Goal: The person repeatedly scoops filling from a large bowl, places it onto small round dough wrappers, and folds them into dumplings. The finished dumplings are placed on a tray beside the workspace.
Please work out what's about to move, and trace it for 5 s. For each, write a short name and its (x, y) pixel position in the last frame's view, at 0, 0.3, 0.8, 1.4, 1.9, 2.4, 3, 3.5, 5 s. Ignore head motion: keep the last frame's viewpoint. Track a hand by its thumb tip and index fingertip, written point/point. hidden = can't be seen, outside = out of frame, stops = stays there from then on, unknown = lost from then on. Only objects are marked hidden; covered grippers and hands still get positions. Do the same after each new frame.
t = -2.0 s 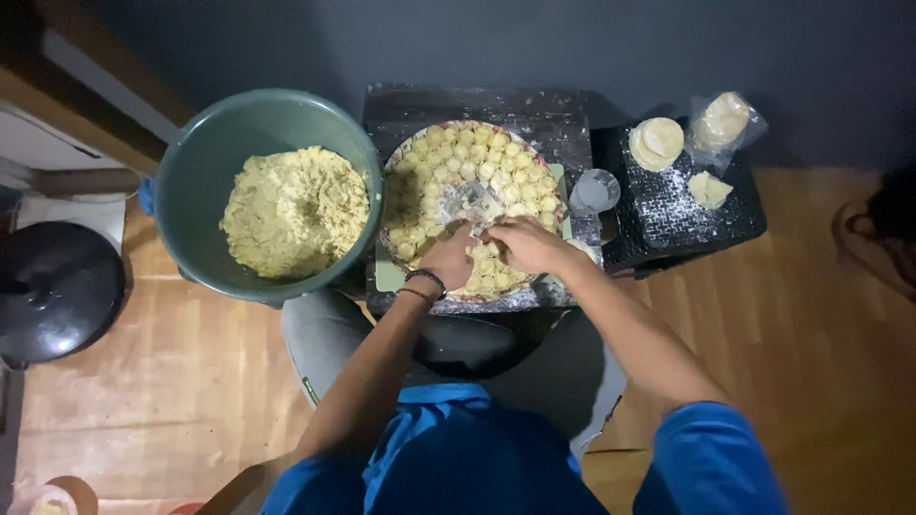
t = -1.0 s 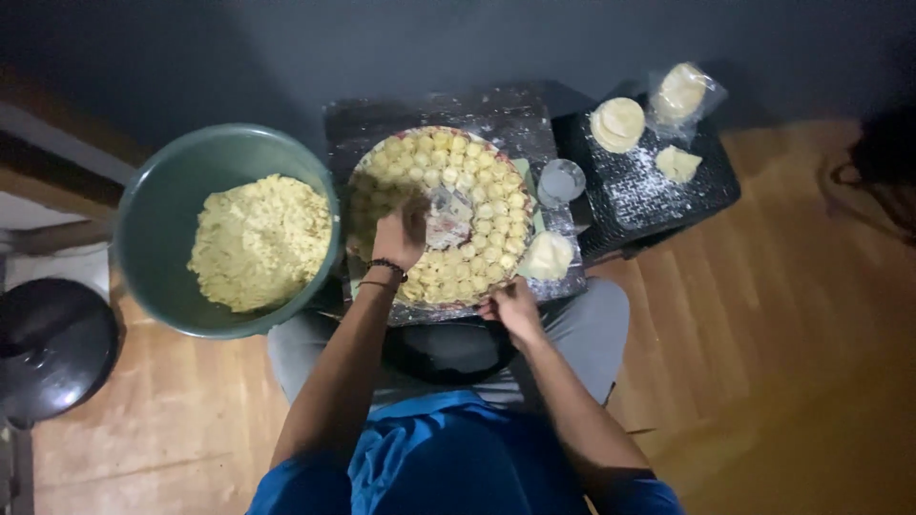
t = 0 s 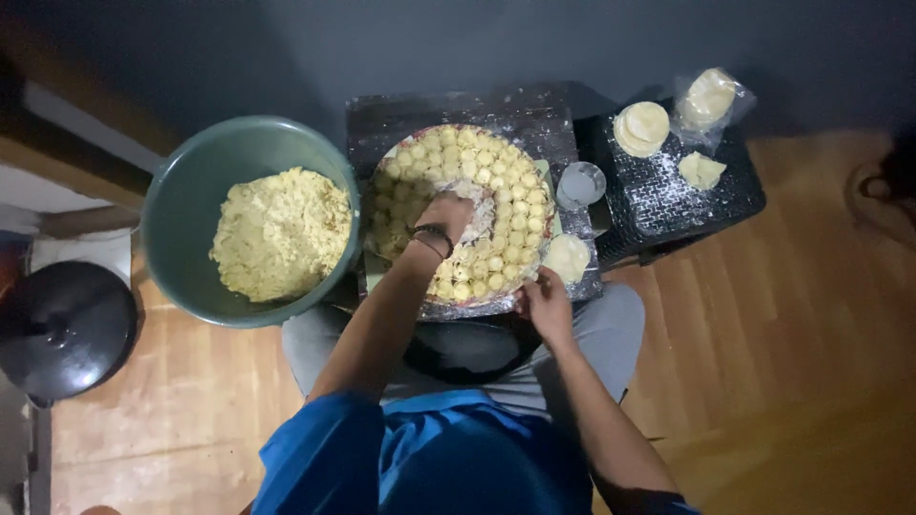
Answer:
round dough wrapper: hidden hidden hidden hidden (571, 252) (590, 258) (492, 232) (337, 200) (208, 231)
small metal spoon: hidden hidden hidden hidden hidden hidden hidden (416, 214) (258, 226)
left hand: (464, 213)/(465, 213) (468, 175)/(468, 164) (381, 164)/(413, 168) (506, 248)/(508, 246) (546, 297)/(544, 286) (555, 307)/(576, 279) (475, 212)/(498, 214) (328, 199)/(326, 200) (178, 227)/(187, 222)
right hand: (531, 276)/(541, 269) (577, 264)/(575, 259) (516, 258)/(511, 251) (565, 263)/(566, 259) (548, 285)/(554, 271) (612, 256)/(611, 255) (495, 270)/(486, 249) (408, 229)/(406, 196) (265, 235)/(266, 233)

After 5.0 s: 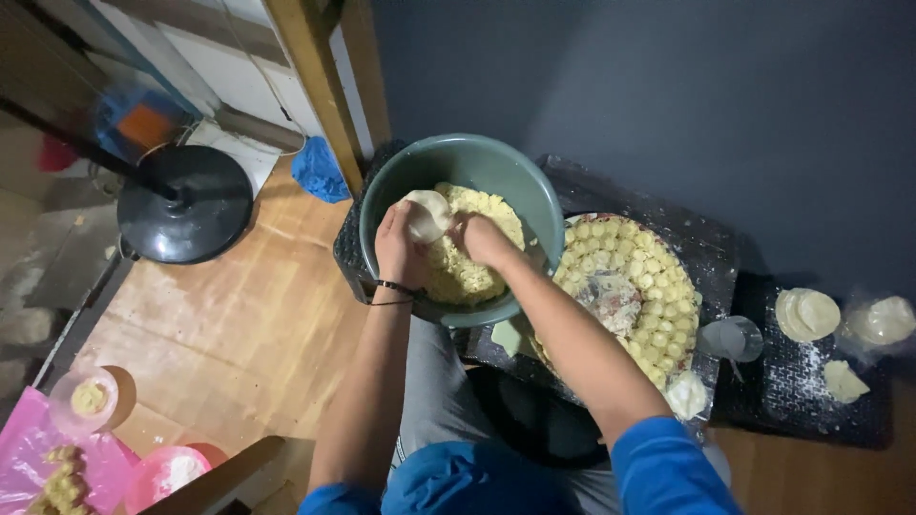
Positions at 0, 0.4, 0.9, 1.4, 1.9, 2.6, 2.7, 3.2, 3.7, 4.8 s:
round dough wrapper: (425, 216) (434, 218) (436, 220) (432, 237) (467, 225) (656, 344) (662, 347) (610, 326) (617, 288) (658, 307)
small metal spoon: (455, 229) (462, 224) hidden hidden hidden hidden hidden (665, 341) (663, 338) (677, 320)
left hand: (408, 202)/(414, 201) (414, 205)/(420, 202) (422, 205)/(427, 205) (433, 223)/(430, 225) (452, 213)/(463, 221) (671, 342)/(675, 309) (679, 342)/(687, 316) (634, 328)/(613, 335) (628, 270)/(619, 270) (664, 291)/(666, 286)
right hand: (458, 240)/(455, 237) (462, 223)/(457, 224) (473, 195)/(470, 218) (482, 240)/(480, 249) (583, 238)/(566, 269) (705, 352)/(696, 354) (715, 358)/(702, 362) (683, 335)/(665, 338) (668, 347)/(663, 346) (688, 331)/(682, 324)

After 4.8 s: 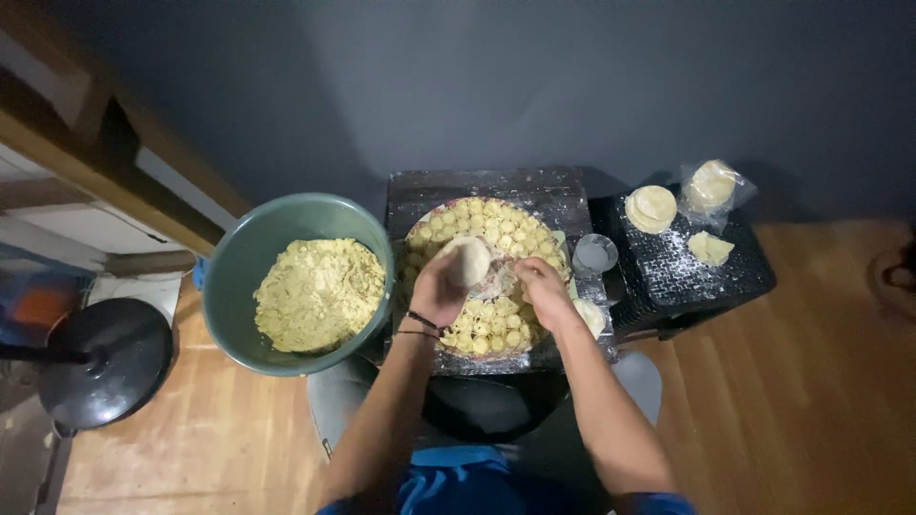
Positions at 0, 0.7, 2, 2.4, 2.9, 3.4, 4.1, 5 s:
small metal spoon: (505, 265) (505, 268) (496, 270) (484, 290) (496, 269) (493, 273) (500, 274) hidden
left hand: (460, 247)/(465, 242) (457, 242)/(469, 243) (447, 244)/(461, 243) (450, 242)/(463, 244) (449, 245)/(462, 245) (446, 246)/(457, 245) (475, 254)/(471, 260) (480, 256)/(479, 248)
right hand: (517, 270)/(512, 267) (510, 273)/(509, 264) (497, 284)/(494, 269) (494, 289)/(486, 279) (500, 279)/(507, 273) (501, 272)/(494, 272) (500, 293)/(502, 289) (471, 277)/(476, 252)

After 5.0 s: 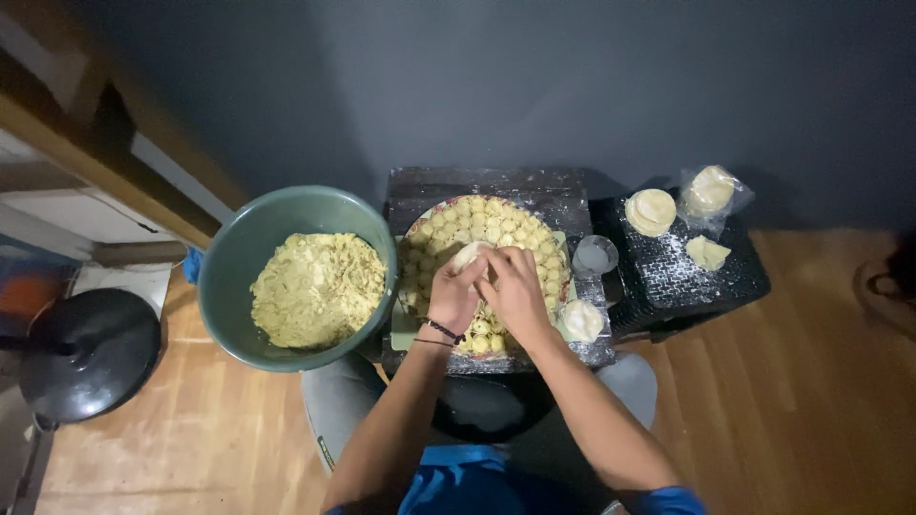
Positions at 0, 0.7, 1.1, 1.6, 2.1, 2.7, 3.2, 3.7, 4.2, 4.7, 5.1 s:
round dough wrapper: (468, 257) (480, 264) (477, 269) (480, 265) (479, 272) (480, 267) (483, 274) (484, 280) (484, 273) (489, 270) (498, 265)
left hand: (485, 254)/(484, 246) (486, 260)/(487, 249) (489, 266)/(485, 260) (487, 254)/(484, 251) (493, 271)/(480, 262) (489, 263)/(484, 254) (493, 276)/(486, 265) (495, 273)/(492, 257) (501, 279)/(494, 259) (499, 278)/(491, 252) (500, 276)/(495, 247)
right hand: (476, 275)/(482, 250) (496, 268)/(499, 261) (489, 269)/(492, 256) (495, 263)/(499, 258) (495, 274)/(491, 264) (492, 278)/(503, 267) (497, 278)/(496, 270) (505, 287)/(501, 267) (504, 281)/(503, 271) (506, 282)/(505, 267) (512, 271)/(514, 261)

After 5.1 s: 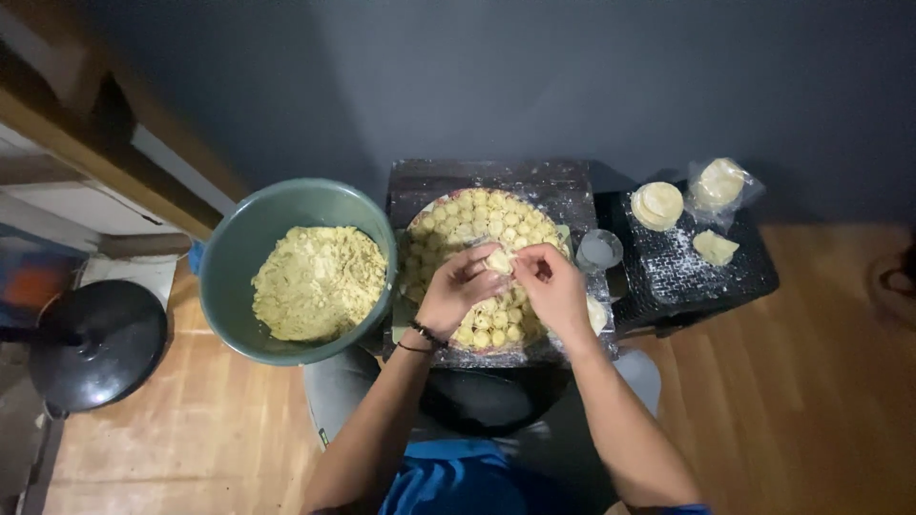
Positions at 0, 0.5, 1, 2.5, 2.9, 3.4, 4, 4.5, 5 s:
round dough wrapper: (499, 262) (499, 262) (503, 264) (497, 270) (498, 266) (482, 263) (490, 271) (498, 286) (517, 286)
small metal spoon: hidden hidden hidden hidden (519, 247) (499, 244) (509, 254) (501, 260) hidden
left hand: (501, 273)/(496, 243) (504, 279)/(491, 251) (522, 272)/(511, 240) (518, 262)/(507, 266) (528, 263)/(521, 258) (508, 256)/(496, 259) (516, 265)/(503, 267) (523, 284)/(516, 281) (535, 316)/(521, 271)
right hand: (513, 268)/(515, 257) (513, 268)/(519, 263) (515, 271)/(523, 254) (495, 270)/(515, 239) (501, 265)/(519, 229) (504, 255)/(508, 236) (507, 260)/(511, 242) (491, 276)/(507, 246) (509, 280)/(517, 259)

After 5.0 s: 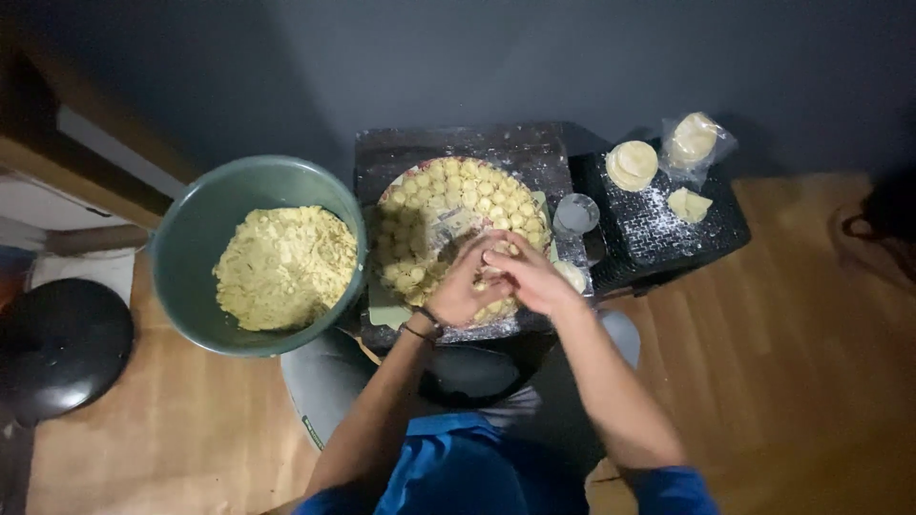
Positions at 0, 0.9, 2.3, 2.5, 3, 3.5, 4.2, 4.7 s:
round dough wrapper: hidden hidden (562, 281) (561, 276) (564, 281) (615, 266) (520, 256) (500, 248)
left hand: (511, 289)/(495, 244) (401, 306)/(407, 306) (552, 332)/(563, 321) (547, 330)/(552, 312) (542, 336)/(550, 317) (579, 283)/(579, 271) (510, 264)/(504, 253) (504, 268)/(489, 234)
right hand: (482, 254)/(490, 232) (483, 264)/(473, 256) (571, 284)/(575, 282) (550, 284)/(558, 282) (580, 279)/(580, 275) (636, 255)/(633, 249) (535, 229)/(535, 215) (510, 265)/(509, 249)

